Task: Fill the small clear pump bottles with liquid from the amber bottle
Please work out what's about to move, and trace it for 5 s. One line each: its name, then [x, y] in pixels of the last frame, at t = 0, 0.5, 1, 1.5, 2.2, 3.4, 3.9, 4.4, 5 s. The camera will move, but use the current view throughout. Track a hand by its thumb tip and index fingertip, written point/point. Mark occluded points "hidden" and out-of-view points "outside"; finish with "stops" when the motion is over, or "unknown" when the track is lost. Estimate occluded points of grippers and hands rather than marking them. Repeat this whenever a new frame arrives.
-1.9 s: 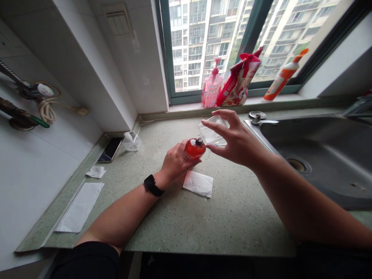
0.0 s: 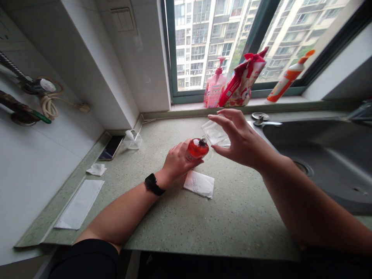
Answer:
amber bottle: [197, 150] [197, 149] [198, 149] [197, 149] [197, 149] [196, 153] [194, 157] stops
clear square bottle: [216, 133] [215, 132] [214, 131] [212, 131] [211, 130] [205, 130] stops
right hand: [214, 143]/[208, 117] [215, 143]/[207, 115] [215, 142]/[213, 109] [215, 143]/[209, 114] [215, 141]/[208, 117] [210, 143]/[205, 117] [209, 144]/[204, 118] [207, 145]/[202, 120] [204, 148]/[205, 118]

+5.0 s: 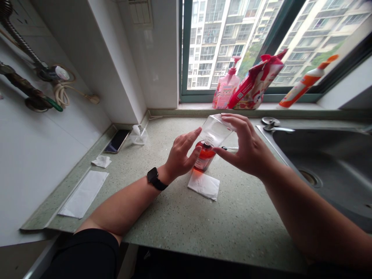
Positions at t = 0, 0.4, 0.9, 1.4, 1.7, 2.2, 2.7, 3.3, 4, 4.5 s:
left hand: [200, 149]/[202, 128] [198, 148]/[201, 131] [198, 148]/[198, 130] [198, 148]/[199, 129] [198, 148]/[199, 130] [199, 149]/[197, 130] [207, 162]/[197, 133] [208, 165]/[201, 141] stops
right hand: [213, 149]/[220, 117] [214, 148]/[217, 120] [213, 149]/[215, 120] [213, 149]/[215, 122] [213, 149]/[214, 122] [213, 149]/[214, 123] [214, 149]/[215, 123] [214, 149]/[214, 123] [214, 149]/[214, 123] [215, 148]/[217, 121]

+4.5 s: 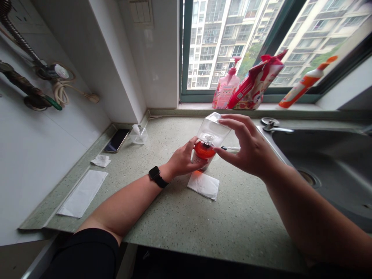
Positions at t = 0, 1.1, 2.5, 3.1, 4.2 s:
amber bottle: [203, 155] [204, 154] [186, 136] [174, 134] [178, 132]
clear square bottle: [213, 130] [221, 131] [223, 125] [217, 128] [198, 138]
left hand: [207, 164]/[201, 140] [206, 164]/[201, 137] [192, 144]/[179, 119] [180, 138]/[165, 120] [198, 151]/[188, 128]
right hand: [215, 148]/[217, 121] [220, 144]/[219, 114] [227, 131]/[228, 110] [222, 129]/[222, 116] [225, 129]/[225, 120]

